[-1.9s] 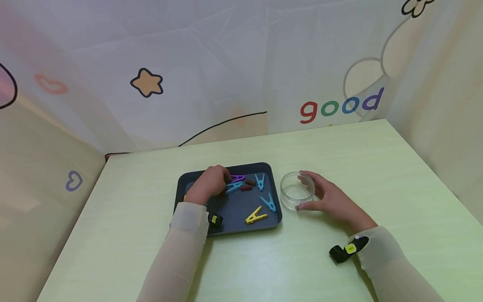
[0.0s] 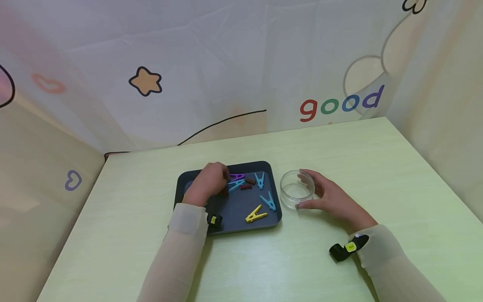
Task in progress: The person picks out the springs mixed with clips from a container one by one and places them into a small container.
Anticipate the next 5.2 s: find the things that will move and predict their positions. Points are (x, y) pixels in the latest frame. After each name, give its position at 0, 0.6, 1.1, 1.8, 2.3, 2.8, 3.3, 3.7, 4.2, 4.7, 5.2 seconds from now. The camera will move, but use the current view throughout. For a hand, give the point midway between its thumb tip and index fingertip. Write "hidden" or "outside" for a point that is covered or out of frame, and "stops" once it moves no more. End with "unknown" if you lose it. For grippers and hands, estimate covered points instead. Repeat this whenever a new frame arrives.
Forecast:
left hand: (231, 177) (233, 176) (236, 177) (240, 174) (244, 174) (249, 174) (254, 175) (257, 175) (262, 175) (269, 176) (275, 177)

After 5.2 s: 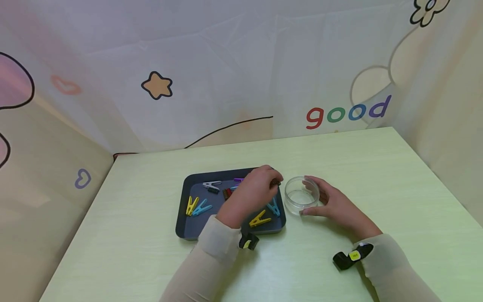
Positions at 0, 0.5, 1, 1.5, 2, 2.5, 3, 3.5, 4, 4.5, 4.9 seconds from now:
short brown spring: (276, 182) (281, 182) (286, 183) (290, 186) (293, 188) (294, 190) (308, 196) stops
left hand: (280, 182) (285, 182) (290, 183) (294, 185) (296, 187) (297, 189) (295, 189) (294, 187) (290, 186) (287, 186) (284, 185)

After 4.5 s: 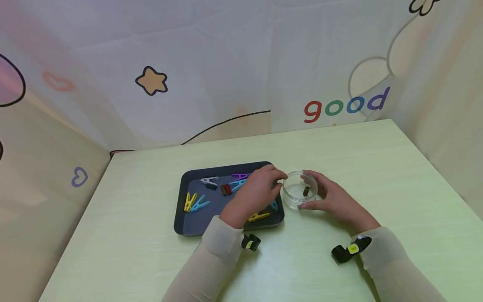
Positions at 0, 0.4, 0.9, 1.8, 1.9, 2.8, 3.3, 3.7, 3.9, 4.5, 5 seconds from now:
left hand: (285, 181) (282, 180) (277, 180) (268, 180) (267, 180) (257, 179) (251, 178) (248, 178) (245, 177) (240, 174) (236, 172)

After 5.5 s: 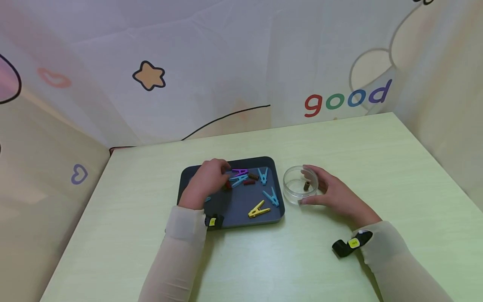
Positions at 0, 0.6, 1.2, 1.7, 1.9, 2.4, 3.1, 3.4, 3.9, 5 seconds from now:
left hand: (234, 171) (231, 173) (230, 178) (228, 180) (227, 179) (225, 180) (223, 179) (228, 177) (233, 177) (244, 176)

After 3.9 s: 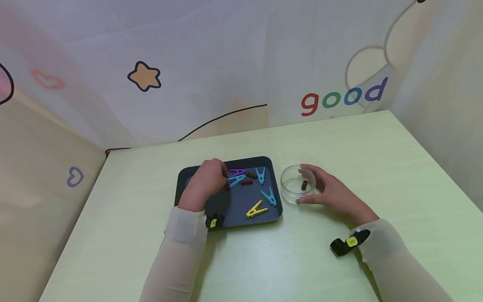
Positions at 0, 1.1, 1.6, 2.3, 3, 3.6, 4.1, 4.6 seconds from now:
left hand: (230, 176) (241, 175) (245, 174) (257, 173) (258, 173) (259, 171) (264, 168) (268, 169)

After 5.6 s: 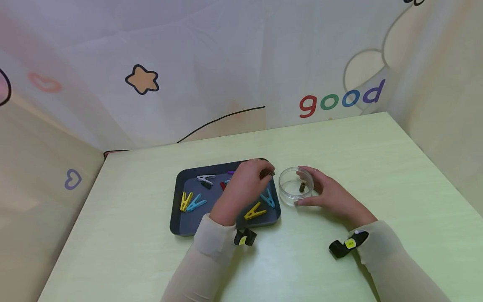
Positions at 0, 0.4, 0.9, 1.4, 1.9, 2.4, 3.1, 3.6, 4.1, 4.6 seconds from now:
long brown spring: (269, 173) (277, 176) (281, 176) (284, 178) (285, 179) (285, 179) (305, 185) stops
left hand: (274, 173) (281, 176) (284, 177) (287, 178) (288, 179) (288, 179) (286, 178) (284, 178) (278, 175) (271, 173)

